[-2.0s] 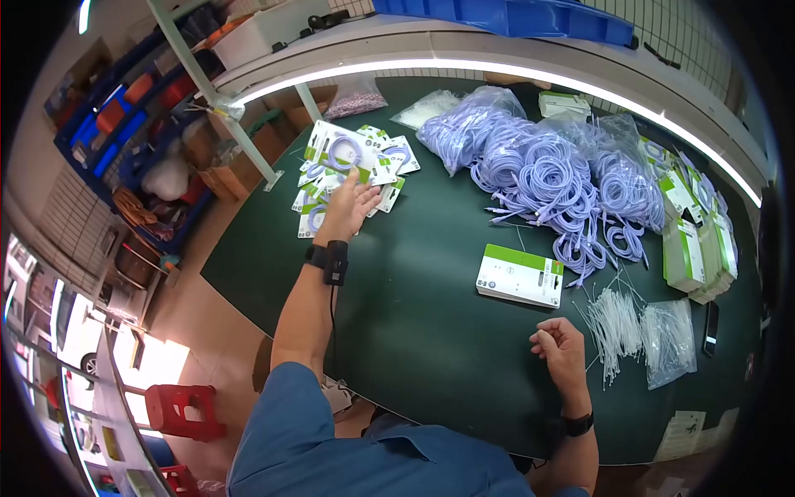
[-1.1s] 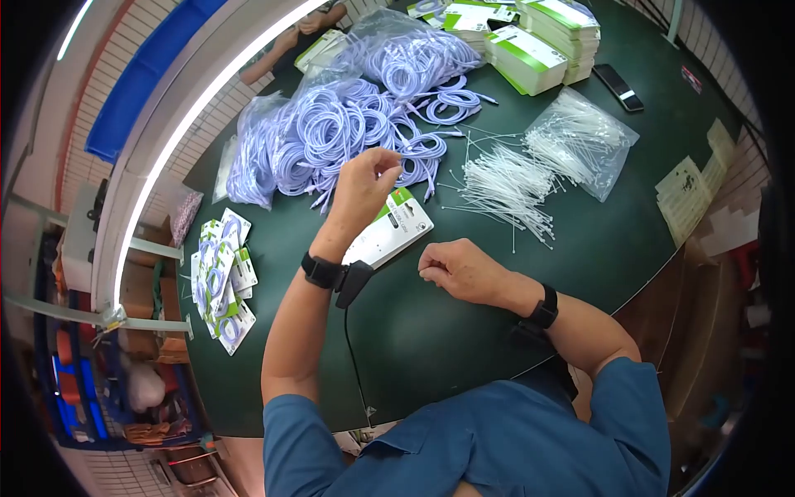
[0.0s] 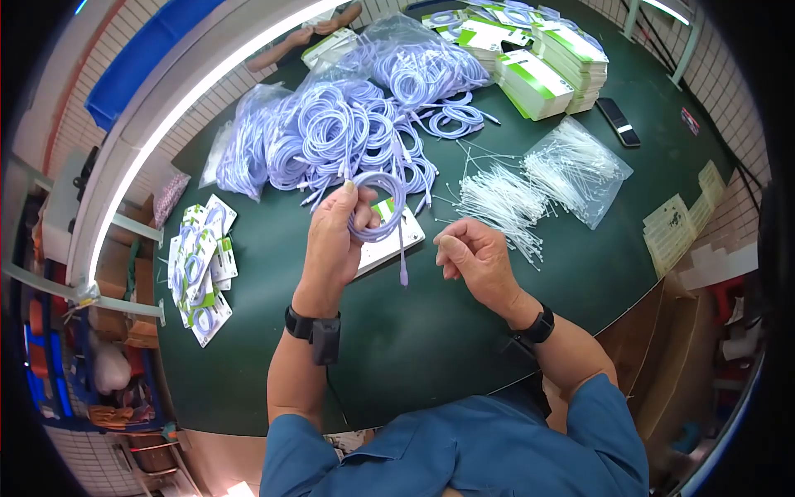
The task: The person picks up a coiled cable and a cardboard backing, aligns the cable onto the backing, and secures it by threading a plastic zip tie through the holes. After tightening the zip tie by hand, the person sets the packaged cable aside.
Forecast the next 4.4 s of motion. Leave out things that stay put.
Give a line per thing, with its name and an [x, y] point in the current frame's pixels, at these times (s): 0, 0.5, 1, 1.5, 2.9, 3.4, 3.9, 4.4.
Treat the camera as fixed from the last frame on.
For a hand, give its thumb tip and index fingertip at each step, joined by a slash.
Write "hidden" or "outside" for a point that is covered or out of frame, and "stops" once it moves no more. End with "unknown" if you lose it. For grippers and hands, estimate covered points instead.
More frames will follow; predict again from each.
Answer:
coiled purple cable: [376, 206] [396, 276] [398, 279] [400, 285] [397, 283] [400, 287] [397, 292] [397, 297]
left hand: [341, 180]/[368, 192] [371, 246]/[395, 266] [381, 252]/[401, 266] [387, 259]/[396, 248] [387, 273]/[392, 264] [374, 272]/[392, 261] [358, 265]/[383, 258] [379, 276]/[394, 265]
right hand: [439, 241]/[435, 247] [419, 266]/[424, 272] [416, 264]/[411, 267] [417, 264]/[404, 272] [409, 266]/[407, 286] [408, 264]/[419, 289] [404, 270]/[395, 273] [400, 275]/[399, 289]

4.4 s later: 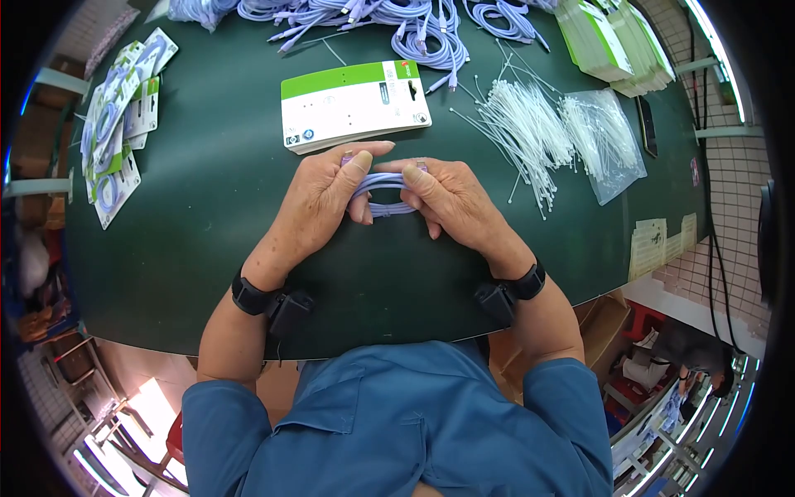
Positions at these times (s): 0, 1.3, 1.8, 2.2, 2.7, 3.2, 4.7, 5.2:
coiled purple cable: [384, 194] [429, 151] [432, 158] [427, 153] [407, 152] [401, 163] [465, 106] [502, 93]
green and white cardboard backing: [354, 103] [354, 103] [354, 103] [354, 103] [354, 103] [354, 103] [364, 100] [366, 86]
left hand: [371, 157]/[389, 148] [436, 219]/[449, 122] [448, 207]/[464, 141] [440, 202]/[450, 185] [396, 217]/[411, 206] [374, 218]/[397, 207] [356, 142]/[358, 61] [341, 109]/[356, 82]
right hand: [403, 166]/[384, 183] [454, 136]/[444, 173] [459, 146]/[453, 127] [454, 161]/[449, 123] [420, 206]/[407, 171] [416, 221]/[413, 200] [462, 152]/[472, 138] [483, 142]/[495, 124]

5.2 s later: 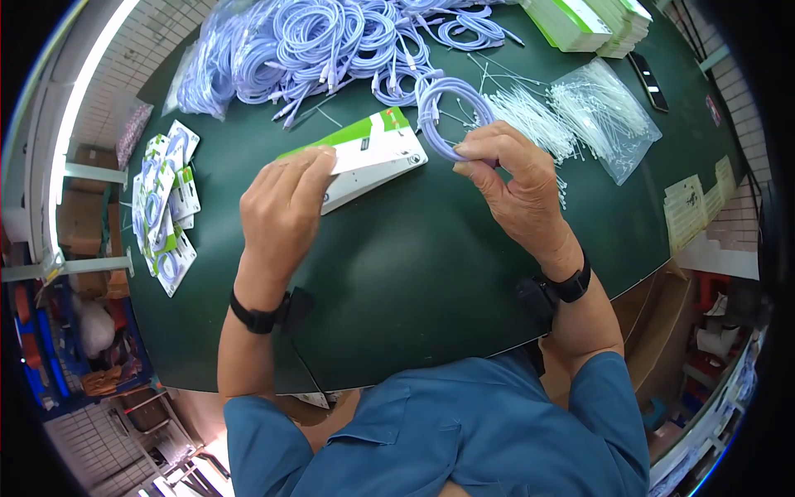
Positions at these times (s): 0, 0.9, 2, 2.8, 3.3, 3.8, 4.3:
coiled purple cable: [456, 121] [402, 177] [385, 210] [380, 222] [384, 223] [388, 224] [379, 218]
green and white cardboard backing: [348, 152] [386, 249] [377, 230] [376, 236] [379, 238] [380, 238] [378, 224]
left hand: [331, 177]/[333, 154] [408, 298]/[407, 277] [387, 248]/[398, 219] [369, 225]/[377, 206] [370, 221]/[382, 208] [379, 226]/[386, 215] [368, 225]/[362, 203]
right hand: [454, 171]/[457, 153] [410, 216]/[412, 206] [406, 254]/[398, 239] [402, 266]/[387, 248] [404, 269]/[390, 252] [407, 269]/[393, 252] [397, 258]/[380, 243]

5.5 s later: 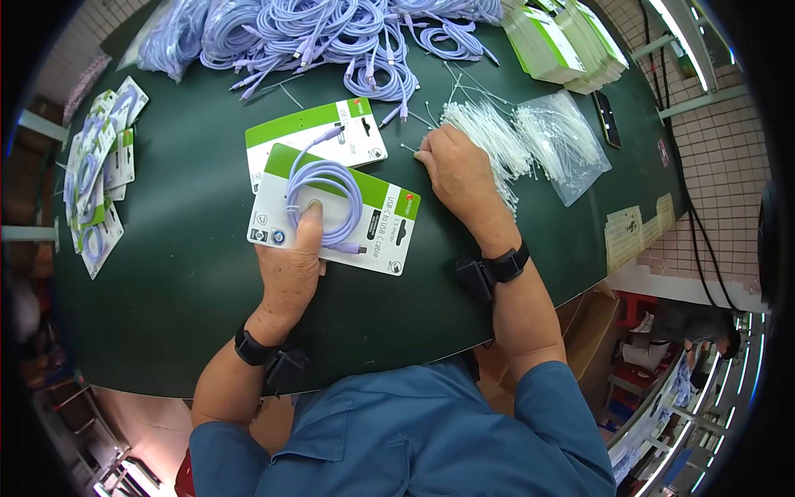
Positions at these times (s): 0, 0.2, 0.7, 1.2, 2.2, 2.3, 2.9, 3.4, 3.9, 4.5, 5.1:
coiled purple cable: [324, 203] [324, 203] [338, 236] [417, 311] hidden hidden hidden hidden hidden hidden hidden
green and white cardboard backing: [335, 210] [335, 209] [343, 234] [392, 303] [409, 351] [409, 351] [407, 345] [406, 346] [409, 346] [403, 345] [407, 335]
white plastic zip tie: [415, 150] [418, 134] [439, 138] [425, 156] [420, 273] [420, 273] [399, 265] [408, 265] [419, 274] [410, 281] [399, 263]
left hand: [317, 204]/[316, 188] [317, 207]/[314, 190] [325, 226]/[312, 192] [376, 299]/[387, 272] [378, 344]/[406, 330] [378, 343]/[406, 329] [382, 339]/[404, 321] [382, 334]/[403, 319] [383, 336]/[402, 318] [381, 334]/[399, 315] [393, 322]/[410, 299]
right hand: [420, 153]/[428, 147] [424, 144]/[432, 137] [442, 146]/[438, 142] [433, 159]/[432, 154] [401, 289]/[412, 273] [401, 291]/[412, 274] [387, 279]/[395, 264] [390, 291]/[395, 275] [395, 302]/[401, 289] [389, 301]/[394, 287] [398, 293]/[388, 275]

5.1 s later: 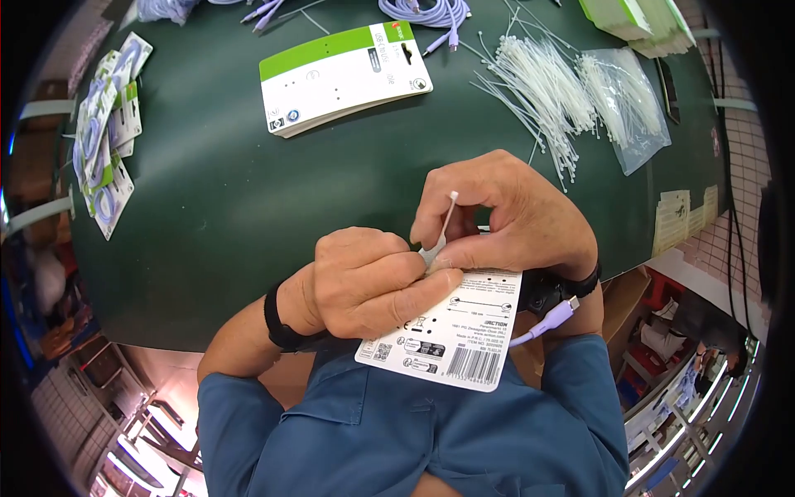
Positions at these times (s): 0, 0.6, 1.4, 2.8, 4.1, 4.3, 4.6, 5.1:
coiled purple cable: hidden [383, 79] [399, 81] [400, 88] [423, 83] [422, 76] [408, 72] [404, 70]
green and white cardboard backing: [445, 313] [401, 84] [394, 79] [410, 89] [421, 83] [420, 79] [408, 75] [407, 72]
white plastic zip tie: [445, 226] hidden hidden hidden [403, 185] [404, 195] [396, 198] [397, 210]
left hand: [430, 293]/[454, 273] [372, 87]/[352, 69] [390, 94]/[379, 78] [390, 92]/[375, 72] [399, 98]/[383, 74] [395, 97]/[372, 65] [382, 91]/[355, 51] [383, 81]/[367, 48]
right hand: [440, 262]/[430, 240] [471, 167]/[502, 157] [412, 172]/[412, 170] [405, 175]/[410, 168] [418, 160]/[409, 148] [413, 169]/[410, 162] [402, 189]/[399, 182] [388, 216]/[393, 215]

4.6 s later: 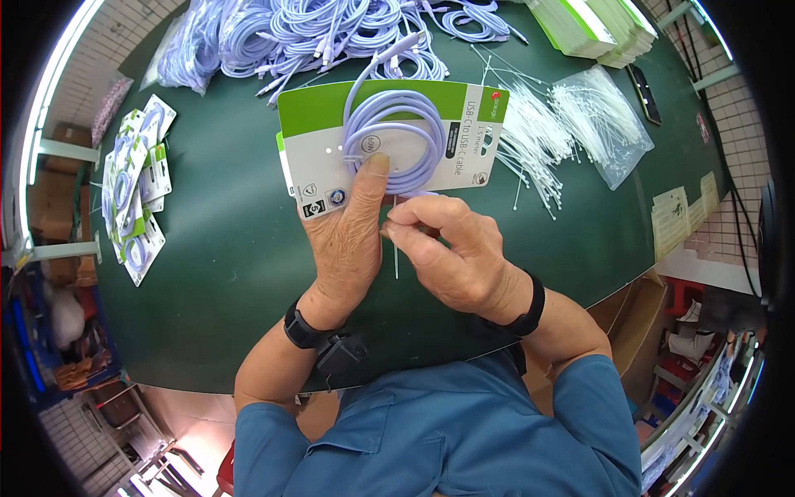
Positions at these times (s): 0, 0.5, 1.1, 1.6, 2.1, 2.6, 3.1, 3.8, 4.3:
coiled purple cable: [394, 140] [390, 140] [393, 143] [405, 148] [415, 156] stops
green and white cardboard backing: [394, 143] [392, 141] [397, 144] [408, 148] [416, 156] [417, 155] [413, 153] stops
white plastic zip tie: [395, 241] [396, 251] [400, 253] [414, 248] [420, 189] [423, 209] [432, 223] [434, 222] [426, 229]
left hand: [375, 158]/[352, 127] [374, 151]/[361, 124] [375, 158]/[364, 133] [385, 163]/[369, 140] [402, 169]/[397, 154] [402, 174]/[400, 161] stops
right hand: [400, 234]/[394, 228] [390, 257]/[391, 253] [393, 257]/[401, 253] [398, 224]/[413, 217] [427, 174]/[425, 160] [434, 201]/[412, 191] [435, 220]/[437, 210] [431, 205]/[437, 200] [424, 212]/[427, 207]

